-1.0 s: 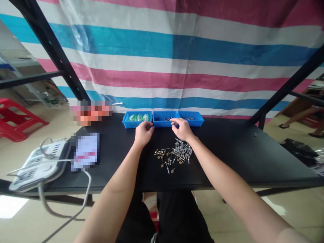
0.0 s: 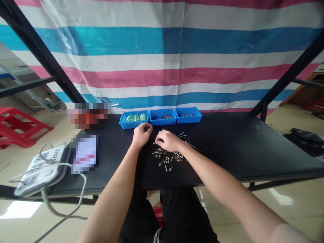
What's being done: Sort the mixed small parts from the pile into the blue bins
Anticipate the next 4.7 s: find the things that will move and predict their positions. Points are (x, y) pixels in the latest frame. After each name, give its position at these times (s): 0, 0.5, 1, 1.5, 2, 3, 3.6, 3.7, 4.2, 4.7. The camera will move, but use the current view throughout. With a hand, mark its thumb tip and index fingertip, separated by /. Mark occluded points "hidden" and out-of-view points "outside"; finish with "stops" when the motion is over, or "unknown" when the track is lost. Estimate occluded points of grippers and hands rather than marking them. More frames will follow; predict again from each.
small metal screw: (154, 143) (160, 131) (157, 129) hidden hidden hidden hidden hidden hidden hidden
small metal screw: hidden hidden hidden hidden hidden (157, 148) (165, 125) (167, 120) hidden hidden
left hand: (152, 128)/(152, 128) (160, 132)/(161, 133) (158, 131)/(157, 128) (153, 129)/(153, 127) stops
right hand: (156, 142)/(156, 145) (161, 131)/(159, 133) (160, 134)/(155, 129) (160, 122)/(159, 115) (167, 128)/(164, 129) (159, 149)/(159, 151) (166, 127)/(165, 127) (167, 126)/(164, 121) (167, 130)/(165, 114) (164, 149)/(162, 151)

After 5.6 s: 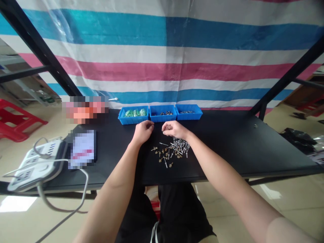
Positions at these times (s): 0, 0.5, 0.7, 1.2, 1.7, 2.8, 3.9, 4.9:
small dark screw: hidden hidden hidden hidden hidden (155, 135) (157, 125) (154, 123)
right hand: (163, 134)/(162, 132) (167, 123)/(167, 112) (167, 124)/(165, 118) (162, 144)/(164, 145) (162, 139)/(162, 137) (159, 137)/(156, 139) (159, 128)/(157, 126) (158, 132)/(153, 123)

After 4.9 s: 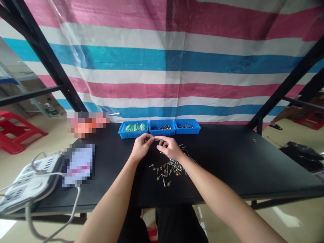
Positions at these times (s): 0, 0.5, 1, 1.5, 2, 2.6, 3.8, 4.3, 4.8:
silver blind rivet: hidden (164, 154) (164, 154) (164, 154) (164, 154) (163, 154) (165, 133) hidden hidden
small dark screw: (154, 138) (167, 127) hidden hidden hidden hidden hidden hidden hidden
left hand: (155, 138)/(154, 140) (146, 134)/(146, 131) (146, 135)/(146, 132) (146, 135)/(146, 132) (147, 137)/(148, 134) (148, 138)/(150, 136) (153, 135)/(153, 139) stops
right hand: (158, 147)/(153, 138) (168, 133)/(165, 127) (169, 130)/(166, 123) (172, 134)/(170, 121) (169, 141)/(167, 141) (162, 154)/(162, 156) (166, 135)/(168, 141) (184, 125)/(186, 121) (171, 138)/(171, 140)

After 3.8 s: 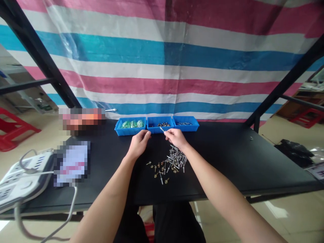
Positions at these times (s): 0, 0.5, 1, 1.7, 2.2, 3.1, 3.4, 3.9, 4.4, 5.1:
brass thumbtack: (149, 163) (149, 163) (149, 163) (149, 162) (156, 142) (158, 140) (158, 140) (158, 139) (158, 139) hidden
left hand: (151, 132)/(151, 136) (149, 133)/(149, 134) (150, 135)/(149, 134) (149, 135)/(150, 134) (154, 139)/(155, 139) (157, 142)/(157, 142) (157, 141)/(157, 141) (158, 141)/(159, 141) (158, 142)/(160, 140) (153, 136)/(151, 136)
right hand: (164, 132)/(166, 138) (182, 123)/(184, 118) (169, 135)/(169, 137) (150, 162)/(149, 162) (158, 144)/(156, 144) (159, 141)/(156, 139) (159, 141)/(156, 135) (160, 140)/(157, 136) (158, 141)/(155, 135) (173, 152)/(171, 152)

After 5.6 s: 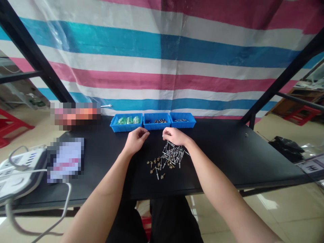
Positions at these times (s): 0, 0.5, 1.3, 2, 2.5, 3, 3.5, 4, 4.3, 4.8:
silver blind rivet: (165, 139) (156, 137) (172, 120) hidden hidden hidden hidden hidden hidden hidden
small metal fastener: hidden hidden hidden hidden hidden hidden hidden (165, 135) (159, 128) (166, 117)
left hand: (150, 133)/(148, 134) (156, 138)/(157, 138) (150, 132)/(146, 129) (154, 140)/(149, 132) (153, 142)/(151, 129) (151, 138)/(147, 127) (147, 134)/(144, 126) (147, 135)/(146, 129) stops
right hand: (163, 137)/(163, 138) (152, 137)/(156, 133) (172, 122)/(173, 124) (155, 144)/(148, 136) (154, 146)/(147, 139) (162, 133)/(161, 118) (165, 131)/(165, 118) (165, 136)/(164, 138) (160, 128)/(158, 129) (167, 119)/(164, 118)

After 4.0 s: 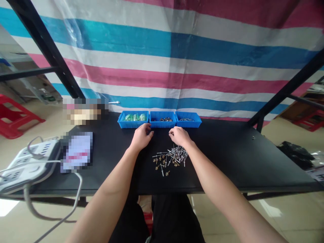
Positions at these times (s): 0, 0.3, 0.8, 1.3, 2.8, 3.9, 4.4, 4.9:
silver blind rivet: hidden hidden hidden (175, 141) (164, 134) (184, 120) hidden hidden
small metal fastener: (170, 133) (164, 126) (172, 116) hidden hidden hidden hidden hidden
left hand: (153, 132)/(152, 126) (152, 132)/(152, 127) (151, 131)/(152, 128) (152, 129)/(152, 129) (164, 138)/(163, 137) (158, 130)/(154, 139) (156, 130)/(154, 129) (156, 131)/(155, 131)
right hand: (170, 134)/(169, 136) (165, 126)/(163, 126) (173, 117)/(170, 116) (174, 137)/(175, 139) (164, 130)/(166, 132) (186, 117)/(184, 117) (174, 131)/(174, 132) (176, 141)/(177, 143)

